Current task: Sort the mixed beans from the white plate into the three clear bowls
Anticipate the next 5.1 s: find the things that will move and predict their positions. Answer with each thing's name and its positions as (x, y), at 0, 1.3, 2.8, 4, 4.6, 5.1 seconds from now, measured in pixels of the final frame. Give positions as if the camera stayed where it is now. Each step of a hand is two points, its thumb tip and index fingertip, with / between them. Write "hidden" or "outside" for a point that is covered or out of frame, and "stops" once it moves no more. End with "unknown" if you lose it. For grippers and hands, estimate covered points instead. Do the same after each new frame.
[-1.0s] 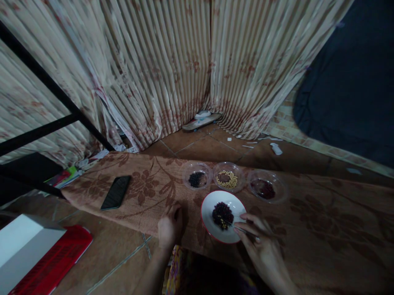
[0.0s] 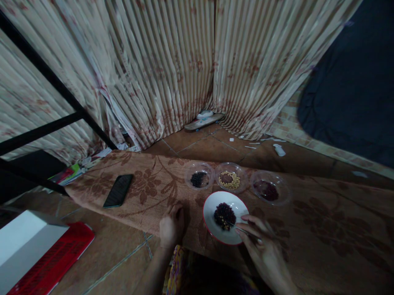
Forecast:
metal tweezers: (246, 233) (262, 207) (250, 229) (250, 233) (252, 232) (257, 229)
right hand: (239, 231)/(235, 229) (250, 206)/(247, 203) (242, 228)/(240, 225) (240, 235)/(238, 231) (246, 232)/(244, 229) (252, 232)/(252, 229)

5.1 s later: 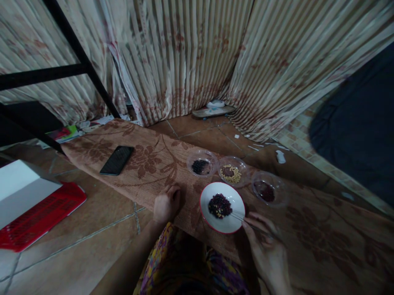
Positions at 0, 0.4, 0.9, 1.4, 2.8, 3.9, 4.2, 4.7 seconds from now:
metal tweezers: (249, 223) (247, 222) (245, 222) (246, 223) (245, 222) (246, 222) (248, 208) (233, 180)
right hand: (245, 224)/(244, 221) (241, 223)/(240, 220) (240, 221)/(238, 218) (239, 222)/(238, 219) (239, 222)/(238, 219) (240, 223)/(239, 219) (242, 208)/(240, 206) (225, 178)/(224, 177)

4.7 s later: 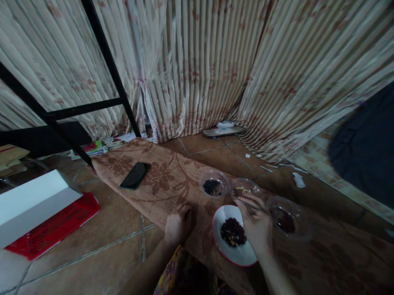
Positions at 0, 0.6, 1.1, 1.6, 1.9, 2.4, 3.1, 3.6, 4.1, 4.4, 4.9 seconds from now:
metal tweezers: (247, 204) (268, 254) (267, 254) (266, 253) (270, 248) (242, 192) (268, 253) (263, 254) (265, 252) (286, 225) (281, 227)
right hand: (240, 201)/(238, 200) (268, 255)/(266, 254) (264, 254)/(261, 253) (264, 255)/(260, 254) (267, 248)/(263, 248) (237, 191)/(234, 192) (268, 256)/(265, 255) (260, 254)/(257, 253) (263, 252)/(261, 252) (273, 220)/(270, 219) (271, 224)/(269, 223)

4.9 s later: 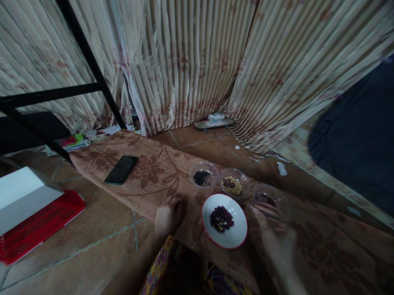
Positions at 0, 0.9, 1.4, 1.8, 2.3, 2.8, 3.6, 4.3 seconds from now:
metal tweezers: (265, 212) (245, 233) (245, 234) (245, 232) (265, 196) (252, 231) (246, 234) (247, 234)
right hand: (256, 210)/(254, 210) (238, 232)/(236, 231) (239, 233)/(237, 231) (240, 232)/(238, 231) (259, 193)/(256, 193) (249, 231)/(246, 229) (242, 234)/(240, 233) (244, 234)/(241, 233)

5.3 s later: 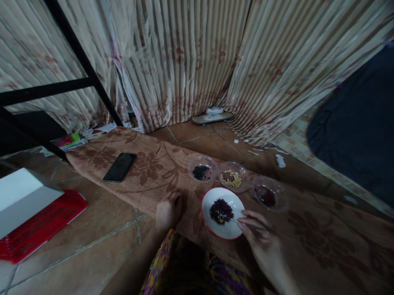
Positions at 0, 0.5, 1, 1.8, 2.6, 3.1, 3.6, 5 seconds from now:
metal tweezers: (246, 225) (244, 226) (246, 227) (270, 185) (240, 222) (238, 220) stops
right hand: (242, 223)/(239, 222) (240, 225)/(237, 225) (242, 227)/(239, 226) (261, 180)/(257, 180) (236, 221)/(233, 219) (234, 220)/(230, 218) (236, 220)/(233, 219) (236, 219)/(234, 218)

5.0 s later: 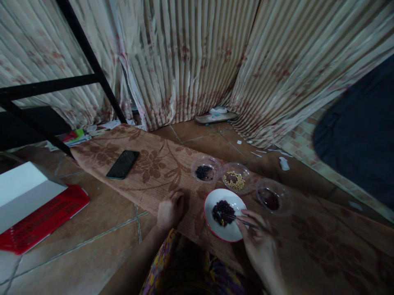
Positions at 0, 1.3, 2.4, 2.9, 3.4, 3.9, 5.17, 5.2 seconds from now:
metal tweezers: (243, 221) (270, 192) (247, 232) (248, 232) (273, 199) (251, 219) (216, 200) (216, 200)
left hand: (182, 198)/(185, 197) (182, 197)/(184, 196) (182, 197)/(185, 197) (182, 197)/(185, 197) (182, 197)/(185, 197) (201, 209)/(203, 204) (223, 201)/(225, 199) (223, 201)/(225, 199)
right hand: (239, 222)/(237, 221) (262, 189)/(259, 190) (244, 232)/(240, 230) (244, 231)/(241, 230) (263, 196)/(260, 196) (247, 218)/(241, 214) (252, 252)/(245, 249) (252, 253)/(245, 249)

